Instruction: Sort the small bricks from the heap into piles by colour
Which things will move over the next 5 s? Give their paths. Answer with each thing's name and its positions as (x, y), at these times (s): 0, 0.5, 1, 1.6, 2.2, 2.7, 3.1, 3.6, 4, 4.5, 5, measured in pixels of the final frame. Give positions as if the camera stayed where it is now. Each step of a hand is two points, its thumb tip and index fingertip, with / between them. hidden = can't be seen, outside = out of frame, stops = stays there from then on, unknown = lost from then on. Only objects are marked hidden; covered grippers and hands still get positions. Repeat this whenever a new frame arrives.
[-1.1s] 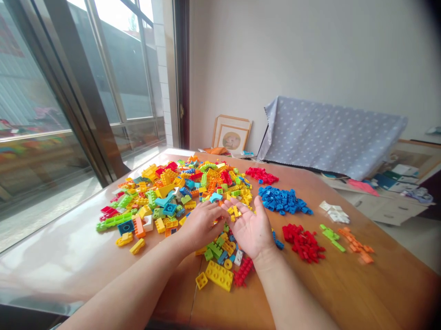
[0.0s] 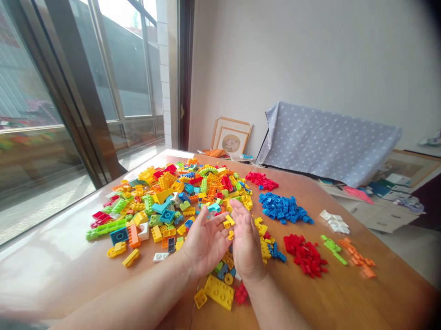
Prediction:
handful of small yellow bricks: (229, 225) (233, 230) (234, 236) (215, 214) (216, 215) (216, 216) (214, 213) (218, 217) (223, 220) (227, 218) (230, 217)
left hand: (212, 206)/(230, 211) (210, 208)/(233, 214) (214, 212)/(236, 219) (192, 198)/(214, 201) (196, 198)/(219, 201) (204, 200)/(218, 203) (214, 207)/(214, 202) (213, 203)/(217, 199) (224, 214)/(230, 206) (229, 221)/(237, 207) (222, 214)/(227, 194)
right hand: (246, 215)/(236, 203) (254, 220)/(246, 205) (260, 222)/(254, 204) (230, 221)/(230, 216) (221, 226)/(222, 223) (223, 224)/(223, 223) (221, 226)/(221, 223) (223, 225)/(222, 224) (229, 219)/(223, 219) (231, 218)/(226, 221) (234, 217)/(232, 216)

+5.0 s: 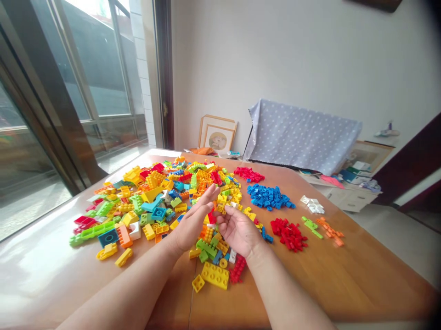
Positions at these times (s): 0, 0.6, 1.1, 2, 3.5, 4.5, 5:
handful of small yellow bricks: (221, 208) (241, 211) (242, 213) (246, 214) (250, 211) stops
left hand: (213, 204)/(217, 187) (212, 205)/(216, 199) (200, 213)/(210, 202) (205, 225)/(204, 227) (229, 238)/(230, 226) (218, 248)/(229, 239) (229, 247)/(234, 246)
right hand: (225, 207)/(223, 207) (240, 201)/(240, 206) (238, 203)/(238, 204) (244, 200)/(239, 204) (247, 202)/(245, 200) (247, 198)/(245, 200) (248, 197)/(243, 199)

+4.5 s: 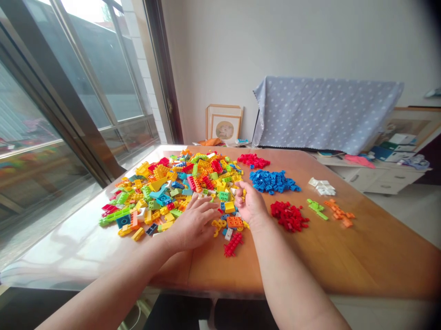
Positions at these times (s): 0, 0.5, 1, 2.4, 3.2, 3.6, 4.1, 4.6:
handful of small yellow bricks: (244, 193) (244, 192) hidden (232, 194) (233, 191) (240, 188) hidden hidden
left hand: (212, 228)/(223, 220) (223, 227)/(228, 226) (217, 189)/(216, 188) (213, 192)/(213, 193) (179, 172)/(180, 169) (185, 179)/(188, 176) (166, 174)/(168, 171) (134, 163)/(136, 161)
right hand: (240, 183)/(239, 185) (240, 182)/(237, 184) (228, 188)/(228, 189) (240, 178)/(230, 184) (245, 177)/(234, 180) (250, 176)/(240, 178) (231, 185)/(232, 182) (220, 195)/(220, 187)

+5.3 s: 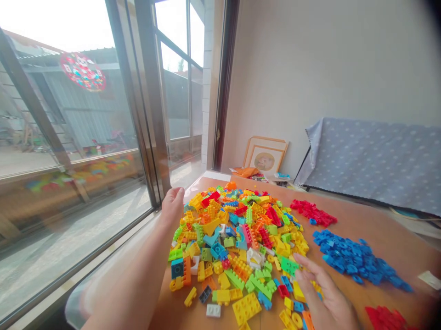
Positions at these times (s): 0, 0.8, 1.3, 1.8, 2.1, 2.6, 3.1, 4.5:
heap of mixed-colour bricks: (234, 238) (225, 234) (225, 239) (229, 240) (230, 240) (228, 245) stops
left hand: (184, 189)/(184, 190) (198, 206)/(198, 197) (202, 202)/(201, 200) (206, 205)/(204, 197) (208, 205)/(206, 198) (213, 209)/(213, 201) stops
right hand: (298, 277)/(297, 260) (233, 191)/(234, 187) (226, 204)/(230, 201) (222, 233)/(222, 226) (215, 252)/(212, 238) (234, 199)/(232, 202) (234, 200)/(232, 198) (405, 310)/(405, 311)

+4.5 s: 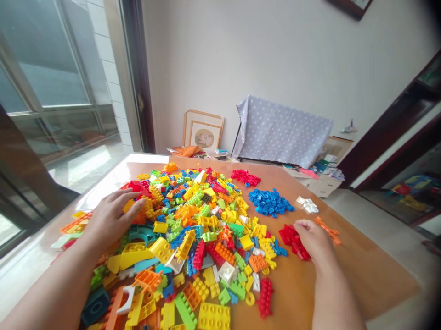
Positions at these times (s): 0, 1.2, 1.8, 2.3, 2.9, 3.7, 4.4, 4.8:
left hand: (144, 203)/(142, 197) (160, 216)/(160, 210) (157, 213)/(157, 205) (147, 206)/(149, 201) (162, 221)/(166, 206) (155, 217)/(153, 220) (151, 220)/(158, 216) (156, 219)/(153, 223)
right hand: (297, 226)/(296, 226) (189, 199)/(196, 195) (168, 235)/(175, 234) (175, 218)/(164, 218) (186, 200)/(179, 196) (194, 197)/(188, 196) (195, 217)/(190, 223) (193, 202)/(189, 203)

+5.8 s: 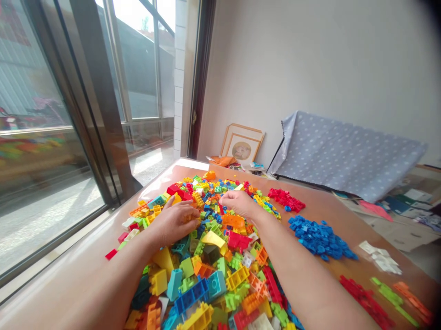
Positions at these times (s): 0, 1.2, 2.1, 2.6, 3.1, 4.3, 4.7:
small thin red brick: hidden (292, 238) (408, 294) (380, 307) hidden hidden hidden
left hand: (200, 222)/(201, 221) (195, 221)/(195, 218) (201, 210)/(199, 205) (193, 190)/(192, 189) (191, 186)/(190, 185) (202, 203)/(201, 203) (201, 204)/(202, 203)
right hand: (221, 203)/(222, 205) (302, 246)/(298, 243) (413, 310)/(411, 306) (383, 314)/(379, 307) (359, 304)/(356, 293) (251, 202)/(251, 200) (237, 201)/(235, 202)

